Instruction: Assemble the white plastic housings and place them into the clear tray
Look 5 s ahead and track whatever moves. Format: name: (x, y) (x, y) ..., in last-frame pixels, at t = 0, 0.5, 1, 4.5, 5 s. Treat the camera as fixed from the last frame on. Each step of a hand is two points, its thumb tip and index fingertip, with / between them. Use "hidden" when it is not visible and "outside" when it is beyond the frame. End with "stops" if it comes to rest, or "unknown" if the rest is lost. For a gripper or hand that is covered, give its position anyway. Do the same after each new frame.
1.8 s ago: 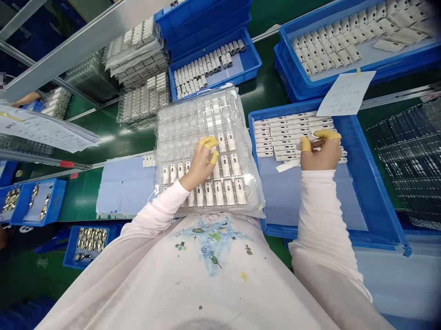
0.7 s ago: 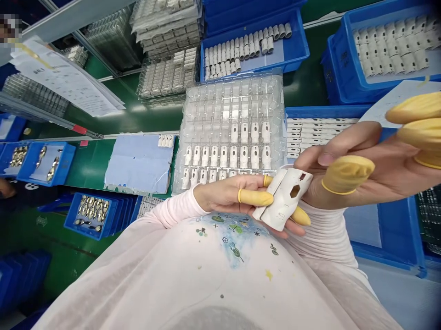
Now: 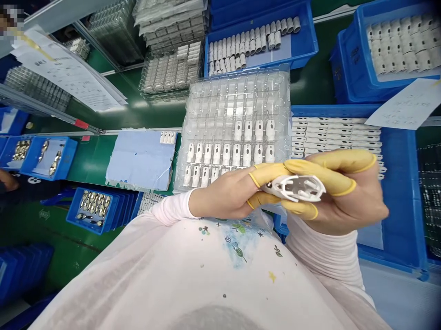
white plastic housing: (276, 188) (278, 208) (278, 211) (158, 139) (159, 138)
white plastic housing: (299, 188) (307, 219) (307, 221) hidden hidden
left hand: (275, 198)/(298, 178) (279, 221)/(308, 200) (280, 219)/(302, 205) (159, 134)/(159, 137) unknown
right hand: (273, 189)/(286, 156) (282, 213)/(290, 207) (287, 226)/(296, 209) unknown

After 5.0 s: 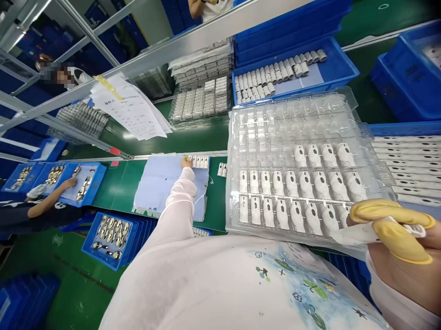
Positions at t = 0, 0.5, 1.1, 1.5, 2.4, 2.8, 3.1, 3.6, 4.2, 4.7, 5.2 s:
white plastic housing: hidden (351, 232) (375, 243) hidden hidden hidden outside hidden hidden outside outside

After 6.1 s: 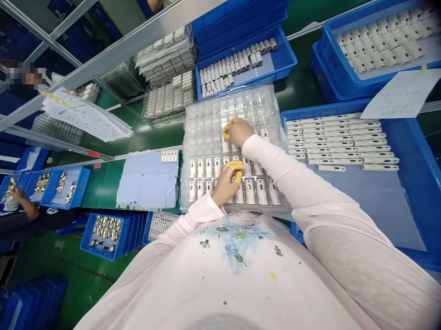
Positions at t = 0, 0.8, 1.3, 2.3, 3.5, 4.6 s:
white plastic housing: (226, 132) (225, 144) stops
white plastic housing: hidden (382, 158) (378, 160) (303, 150) (265, 201) (272, 214)
white plastic housing: hidden hidden hidden (328, 182) (292, 205) (301, 225)
left hand: (242, 170)/(244, 168) (237, 175)/(240, 176) (237, 176)/(238, 179) (286, 166)/(293, 136) (263, 217)/(277, 189) (274, 238)/(282, 213)
right hand: (224, 135)/(223, 135) (380, 146)/(389, 145) (367, 156)/(384, 153) (317, 149)/(309, 146) unknown

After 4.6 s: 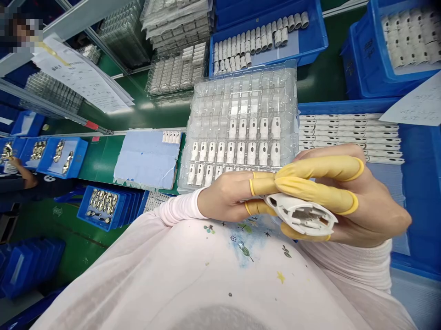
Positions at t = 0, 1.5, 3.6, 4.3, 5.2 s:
white plastic housing: (274, 203) (269, 167) (265, 174) (263, 172) (266, 149)
white plastic housing: (306, 215) (293, 170) (286, 177) (286, 171) (287, 153)
left hand: (275, 225)/(284, 203) (266, 164)/(276, 153) (263, 157)/(267, 160) (263, 162)/(264, 156) (247, 146)/(258, 136)
right hand: (272, 220)/(273, 181) (312, 155)/(301, 171) (302, 160)/(276, 170) (303, 156)/(272, 159) (289, 139)/(282, 143)

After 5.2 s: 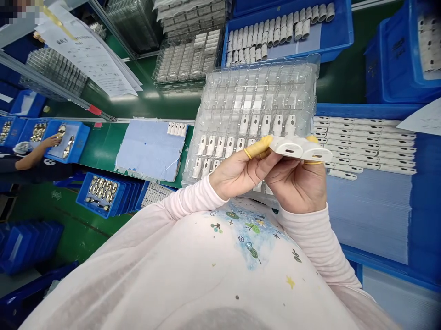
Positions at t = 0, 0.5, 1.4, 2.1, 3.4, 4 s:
white plastic housing: (287, 147) (283, 144) (227, 116) (225, 122) stops
white plastic housing: (315, 152) (310, 148) (236, 116) (235, 123) stops
white plastic housing: hidden hidden hidden hidden (367, 168) (306, 142)
white plastic housing: hidden hidden hidden hidden (331, 174) (299, 184)
left hand: (264, 143)/(277, 132) (257, 144)/(270, 133) (227, 109)/(230, 102) (219, 123)/(223, 117) (245, 162)/(247, 166) (285, 157)/(301, 132)
right hand: (315, 138)/(303, 142) (309, 140)/(302, 142) (234, 114)/(238, 102) (274, 107)/(273, 100) (353, 150)/(359, 155) (299, 149)/(313, 150)

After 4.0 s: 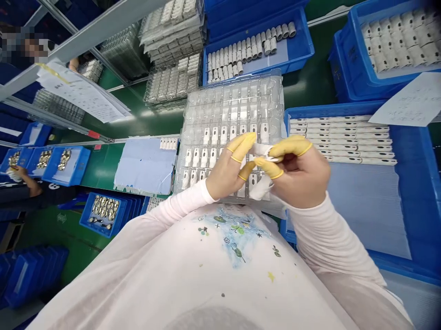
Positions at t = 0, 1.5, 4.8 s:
white plastic housing: (262, 150) (237, 194) (238, 208)
white plastic housing: (260, 188) (257, 201) (258, 223)
left hand: (250, 165)/(258, 142) (236, 205)/(253, 181) (230, 220)/(254, 220)

